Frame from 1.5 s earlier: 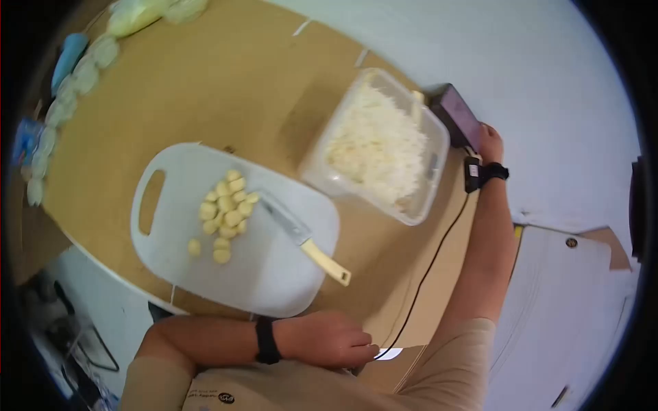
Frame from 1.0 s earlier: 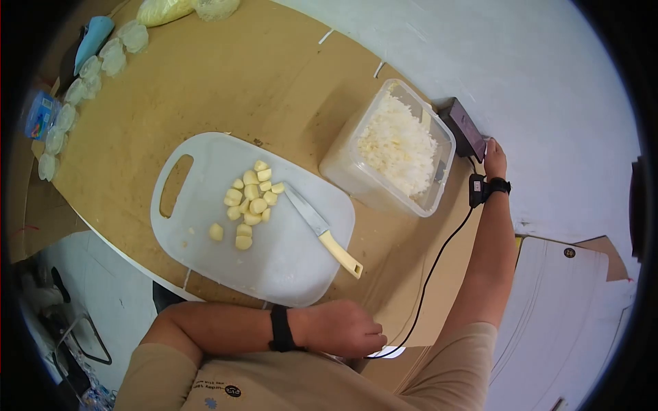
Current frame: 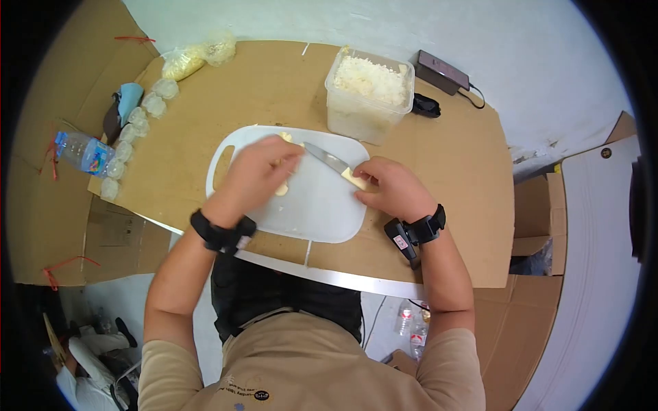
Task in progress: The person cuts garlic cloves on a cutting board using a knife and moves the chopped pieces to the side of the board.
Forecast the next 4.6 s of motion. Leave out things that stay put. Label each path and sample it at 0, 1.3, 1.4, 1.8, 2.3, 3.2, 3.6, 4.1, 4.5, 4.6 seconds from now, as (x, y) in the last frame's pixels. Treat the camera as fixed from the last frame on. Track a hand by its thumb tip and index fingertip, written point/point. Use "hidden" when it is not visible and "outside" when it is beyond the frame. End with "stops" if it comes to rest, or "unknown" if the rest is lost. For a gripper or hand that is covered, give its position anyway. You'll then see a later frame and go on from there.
peeled garlic clove: hidden hidden hidden (289, 153) (297, 151) (315, 161) stops
left hand: (296, 160)/(301, 153) (290, 177)/(294, 162) (288, 176)/(293, 161) (285, 155)/(286, 148) (295, 155)/(294, 150) (312, 165)/(308, 162) (311, 164)/(307, 162) stops
right hand: (359, 194)/(359, 175) (370, 199)/(369, 187) (371, 200)/(370, 189) (374, 199)/(372, 186) (375, 197)/(376, 187) (363, 207)/(356, 179) (357, 211)/(347, 180) (355, 208)/(344, 177) stops

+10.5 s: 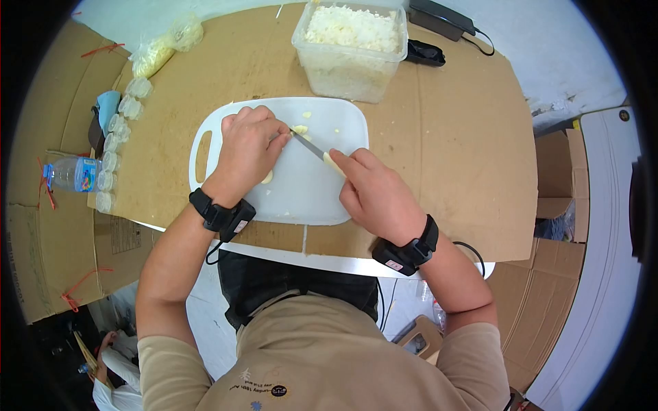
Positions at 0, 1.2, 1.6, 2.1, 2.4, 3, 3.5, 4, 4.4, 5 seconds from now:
knife with cream handle: (325, 156) (325, 157) (325, 158) (337, 145) (334, 146) (322, 164) (331, 154) stops
peeled garlic clove: hidden hidden hidden hidden hidden hidden (252, 122) (254, 118) (289, 142) (296, 140)
left hand: (284, 138)/(282, 136) (284, 139)/(279, 136) (282, 140)/(278, 139) (282, 135)/(277, 136) (283, 134)/(277, 134) (242, 125)/(246, 116) (237, 133)/(239, 129) (257, 124)/(254, 117) (287, 152)/(287, 145) (290, 149)/(289, 142)
right hand: (351, 186)/(335, 154) (349, 186)/(336, 156) (350, 187)/(337, 156) (362, 174)/(349, 143) (361, 176)/(346, 143) (356, 185)/(335, 157) (359, 179)/(342, 150) stops

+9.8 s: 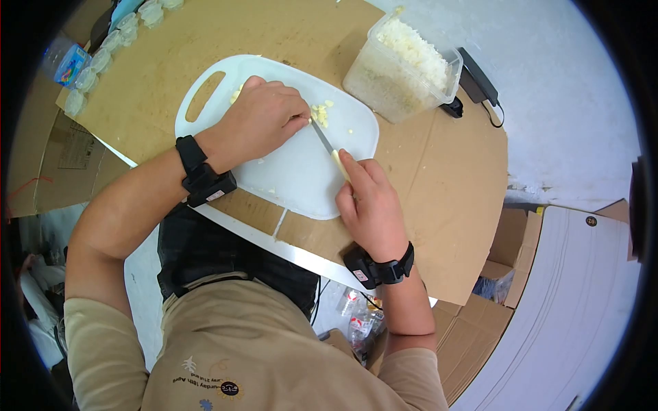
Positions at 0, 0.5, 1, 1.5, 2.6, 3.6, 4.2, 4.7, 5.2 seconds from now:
knife with cream handle: (334, 152) (333, 152) (336, 149) (333, 152) (333, 154) (334, 152) (351, 146) (336, 155) (342, 152)
left hand: (303, 121)/(301, 120) (302, 123)/(299, 121) (302, 122)/(298, 120) (302, 120)/(298, 119) (300, 122)/(297, 119) (300, 123)/(296, 120) (298, 117)/(297, 116) (253, 79)/(262, 68) (263, 92)/(272, 82)
right hand: (348, 187)/(344, 155) (349, 187)/(342, 153) (351, 185)/(348, 150) (349, 185)/(344, 153) (348, 185)/(345, 154) (349, 186)/(345, 152) (362, 182)/(361, 148) (353, 188)/(348, 156) (356, 184)/(353, 153)

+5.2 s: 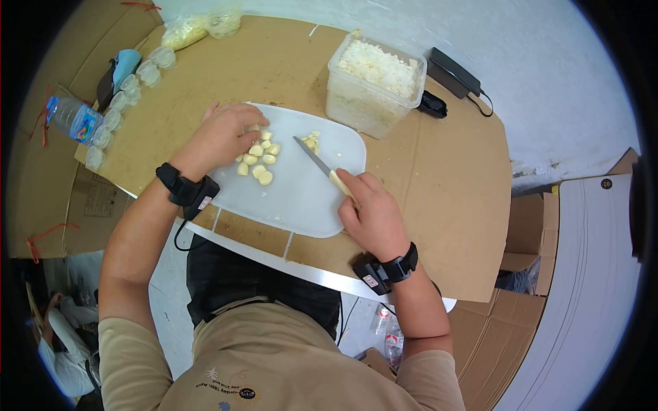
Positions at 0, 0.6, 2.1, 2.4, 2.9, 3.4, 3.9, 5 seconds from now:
peeled garlic clove: (255, 128) (283, 131) (290, 145) (296, 151) stops
left hand: (257, 133)/(263, 124) (271, 139)/(277, 133) (280, 149)/(284, 146) (286, 156)/(288, 153) stops

